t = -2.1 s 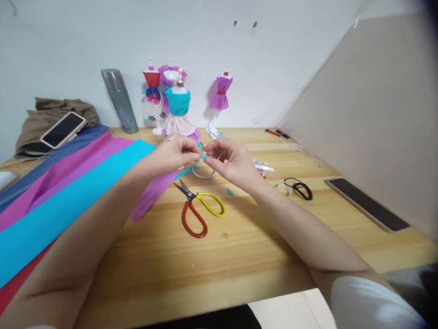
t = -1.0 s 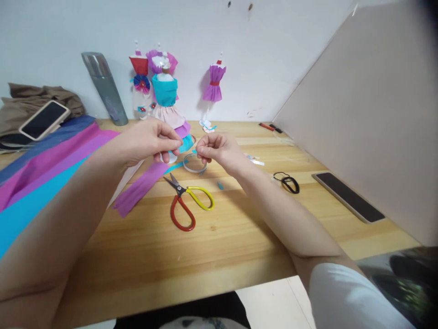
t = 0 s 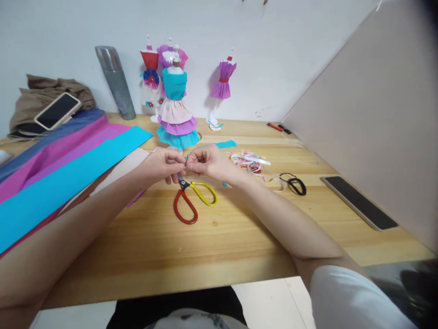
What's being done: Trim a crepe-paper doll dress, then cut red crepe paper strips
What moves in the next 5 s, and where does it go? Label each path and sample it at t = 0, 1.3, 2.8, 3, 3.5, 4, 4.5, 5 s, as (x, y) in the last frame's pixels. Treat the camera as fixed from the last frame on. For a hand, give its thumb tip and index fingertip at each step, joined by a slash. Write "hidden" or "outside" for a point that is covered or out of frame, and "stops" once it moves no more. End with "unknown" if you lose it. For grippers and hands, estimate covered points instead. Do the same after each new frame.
left hand: (186, 170)/(186, 170) (183, 152)/(176, 158) (180, 146)/(178, 148) (179, 147)/(179, 148) (179, 146)/(181, 148) (183, 153)/(185, 150) (184, 155)/(188, 149) (182, 157)/(188, 151)
right hand: (184, 168)/(189, 170) (192, 155)/(178, 148) (186, 159)/(177, 145) (186, 160)/(177, 137) (190, 163)/(175, 140) (185, 151)/(178, 132) (186, 149)/(173, 127) (186, 148)/(173, 125)

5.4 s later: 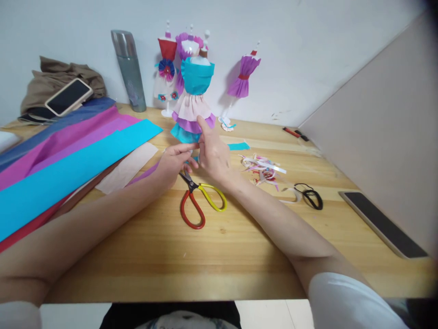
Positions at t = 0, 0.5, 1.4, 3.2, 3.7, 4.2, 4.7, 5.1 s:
mini mannequin in teal, pink and purple tiered paper dress: (193, 102) (193, 102) (193, 102) (193, 102) (193, 102) (193, 102) (195, 102) (182, 84)
left hand: (195, 154)/(202, 148) (199, 154)/(202, 147) (196, 145)/(189, 150) (195, 147)/(190, 147) (191, 151)/(191, 151) (188, 152)/(184, 147) (189, 144)/(185, 139) (191, 138)/(187, 140)
right hand: (188, 147)/(190, 118) (196, 145)/(196, 112) (200, 143)/(190, 122) (204, 147)/(199, 140) (196, 143)/(203, 155) (191, 181)/(206, 181) unknown

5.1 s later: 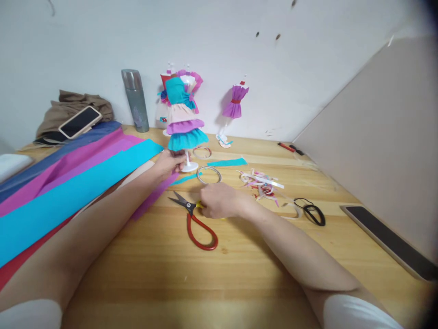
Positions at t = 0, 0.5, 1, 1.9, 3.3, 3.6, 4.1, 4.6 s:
mini mannequin in teal, pink and purple tiered paper dress: (181, 115) (164, 84) (176, 80) (190, 100) (183, 91) (188, 92) (187, 100) (191, 88)
scissors with red and yellow handles: (195, 213) (197, 197) (238, 148) (194, 203) stops
left hand: (191, 157)/(187, 158) (176, 144)/(180, 147) (176, 145)/(183, 151) (180, 150)/(180, 158) (190, 150)/(189, 155) (190, 153)/(192, 156) (184, 153)/(185, 157) (190, 151)/(191, 154)
right hand: (205, 208)/(207, 208) (206, 209)/(186, 188) (234, 169)/(218, 150) (199, 205)/(184, 197) (211, 206)/(209, 207) (212, 214)/(211, 210) (205, 203)/(204, 203) (212, 214)/(206, 207)

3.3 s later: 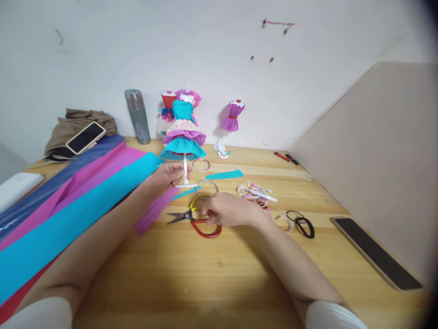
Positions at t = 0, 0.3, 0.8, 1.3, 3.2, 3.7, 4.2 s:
mini mannequin in teal, pink and purple tiered paper dress: (183, 130) (189, 129) (189, 132) (191, 126) (188, 123) (202, 142) (216, 162)
scissors with red and yellow handles: (195, 216) (195, 216) (195, 216) (195, 216) (253, 173) (198, 213) (200, 213)
left hand: (190, 171)/(189, 173) (190, 174)/(192, 174) (185, 171)/(186, 174) (190, 172)/(191, 172) (185, 165)/(180, 166) unknown
right hand: (210, 222)/(208, 222) (211, 228)/(211, 223) (204, 218)/(203, 216) (211, 228)/(206, 221) (248, 185)/(231, 162) (205, 212)/(196, 212) (230, 163)/(228, 155)

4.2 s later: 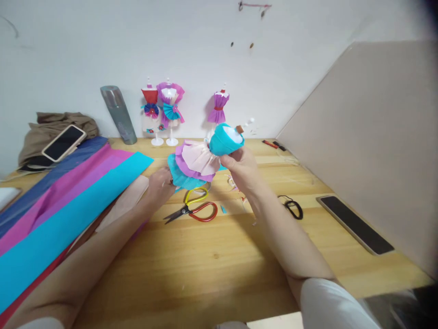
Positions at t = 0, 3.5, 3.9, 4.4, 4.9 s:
right hand: (215, 157)/(214, 148) (199, 175)/(191, 161) (196, 176)/(189, 168) (193, 175)/(190, 170) (197, 179)/(198, 185)

